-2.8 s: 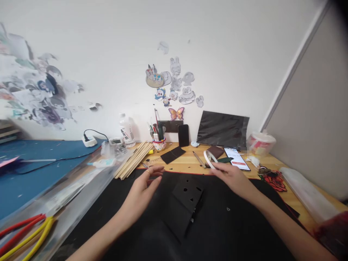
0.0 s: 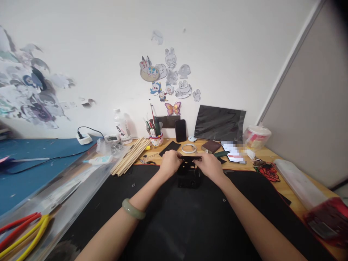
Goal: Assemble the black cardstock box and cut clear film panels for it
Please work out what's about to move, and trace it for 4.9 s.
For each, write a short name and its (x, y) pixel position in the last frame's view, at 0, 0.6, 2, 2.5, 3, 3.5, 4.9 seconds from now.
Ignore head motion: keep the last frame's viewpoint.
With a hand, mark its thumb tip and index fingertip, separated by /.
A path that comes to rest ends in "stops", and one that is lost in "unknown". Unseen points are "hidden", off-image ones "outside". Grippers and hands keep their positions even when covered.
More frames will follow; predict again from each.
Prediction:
black cardstock box with holes: (189, 172) (189, 172) (189, 170) (187, 172) (188, 172) (188, 172) (180, 165)
red and yellow scissors: (39, 217) (39, 217) (39, 217) (39, 217) (39, 217) (39, 217) (34, 226)
left hand: (182, 159)/(182, 159) (184, 158)/(181, 157) (184, 158)/(181, 155) (178, 161)/(180, 160) (178, 160)/(180, 162) (180, 158)/(180, 162) (50, 218)/(49, 209)
right hand: (196, 160)/(193, 159) (196, 161)/(193, 160) (196, 161)/(196, 162) (196, 162)/(196, 163) (196, 162)/(196, 162) (196, 162)/(196, 163) (187, 152)/(186, 145)

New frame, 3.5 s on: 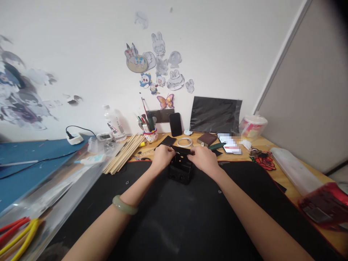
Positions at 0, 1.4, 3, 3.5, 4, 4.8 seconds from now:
black cardstock box with holes: (181, 166) (166, 161) stops
red and yellow scissors: (29, 222) (15, 234) (150, 210) (152, 202) (157, 190) hidden
clear film sheet: (63, 197) (63, 197) (34, 222) (53, 205) (70, 190) (90, 134)
left hand: (174, 152)/(175, 156) (38, 222)/(38, 213) (97, 171)/(88, 163) unknown
right hand: (191, 156)/(190, 156) (179, 146)/(177, 138) (130, 244)/(142, 225) (140, 221)/(146, 215) (147, 198)/(145, 187) unknown

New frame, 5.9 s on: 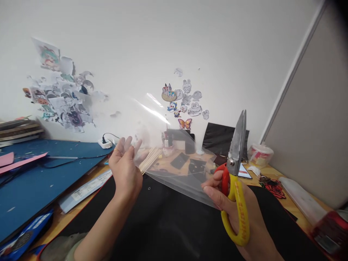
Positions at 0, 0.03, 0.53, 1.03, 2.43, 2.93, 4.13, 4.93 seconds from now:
red and yellow scissors: (233, 178) (233, 178) (234, 176) (201, 171) (211, 151) (212, 150) (208, 151) (209, 150)
clear film sheet: (160, 152) (160, 152) (135, 149) (134, 197) (135, 172) (135, 173) stops
left hand: (137, 148)/(125, 136) (137, 148)/(125, 137) (120, 157)/(107, 148) (90, 189)/(64, 178) (181, 160)/(191, 155) (183, 161)/(193, 154) (189, 160)/(195, 152) (189, 160)/(196, 154)
right hand: (203, 188)/(213, 178) (203, 188)/(213, 178) (205, 181)/(213, 177) (183, 173)/(192, 171) (187, 157)/(192, 157) (187, 157)/(192, 157) (189, 157)/(190, 156) (189, 158)/(192, 160)

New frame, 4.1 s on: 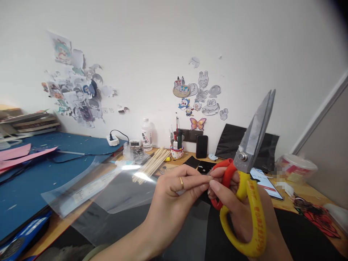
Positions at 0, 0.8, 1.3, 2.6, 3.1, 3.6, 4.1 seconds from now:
red and yellow scissors: (241, 173) (241, 171) (241, 171) (241, 171) (239, 171) (235, 168) (234, 169)
left hand: (210, 186)/(222, 176) (211, 185)/(223, 178) (211, 184)/(222, 178) (203, 178)/(212, 172) (196, 181)/(215, 173) (203, 180)/(208, 173) (202, 177)/(205, 170)
right hand: (208, 178)/(209, 175) (208, 179)/(212, 181) (208, 178)/(212, 180) (211, 179)/(212, 178) (208, 176)/(216, 176) (206, 174)/(216, 173) (205, 176)/(215, 177)

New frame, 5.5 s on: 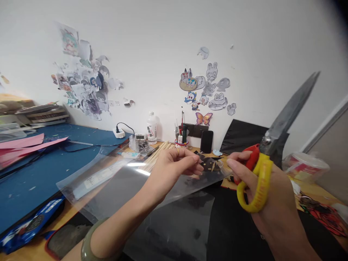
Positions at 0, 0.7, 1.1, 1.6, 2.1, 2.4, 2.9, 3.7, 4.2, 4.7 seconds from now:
red and yellow scissors: (264, 155) (246, 155) (273, 168) (281, 213) (284, 217) (283, 218) (289, 225) stops
clear film sheet: (141, 185) (145, 191) (156, 193) (156, 206) (156, 206) (156, 206) (156, 206) (153, 218) (158, 211) (162, 182)
black cardstock strip: (199, 153) (199, 153) (199, 153) (195, 161) (194, 157) (191, 143) (207, 173) (216, 218) (221, 207) (199, 135)
left hand: (200, 155)/(200, 162) (206, 180)/(205, 170) (176, 257)/(186, 256) (194, 160)/(192, 157) (187, 153)/(185, 151) (178, 142)/(178, 143) (190, 177)/(191, 176) outside outside outside
right hand: (228, 158)/(238, 159) (219, 167)/(227, 164) (261, 178)/(268, 175) (280, 219)/(289, 226) (284, 223)/(291, 227) (285, 226)/(298, 242) (222, 183)/(214, 171) (213, 202)/(222, 213) (222, 193)/(221, 195) (202, 125)/(206, 130)

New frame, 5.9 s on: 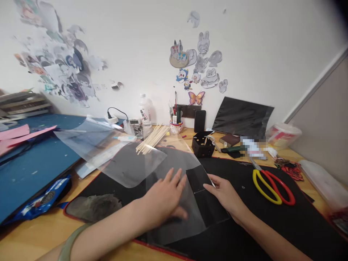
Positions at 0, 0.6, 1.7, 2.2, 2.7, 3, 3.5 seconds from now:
clear film sheet: (166, 185) (163, 190) (160, 189) (159, 189) (159, 189) stops
black cardstock strip: (206, 194) (208, 195) (209, 199) stops
left hand: (181, 211)/(184, 178) (208, 208)/(199, 180) (205, 208)/(206, 186) stops
right hand: (203, 183)/(199, 175) (205, 186)/(208, 182) (213, 194)/(208, 189) stops

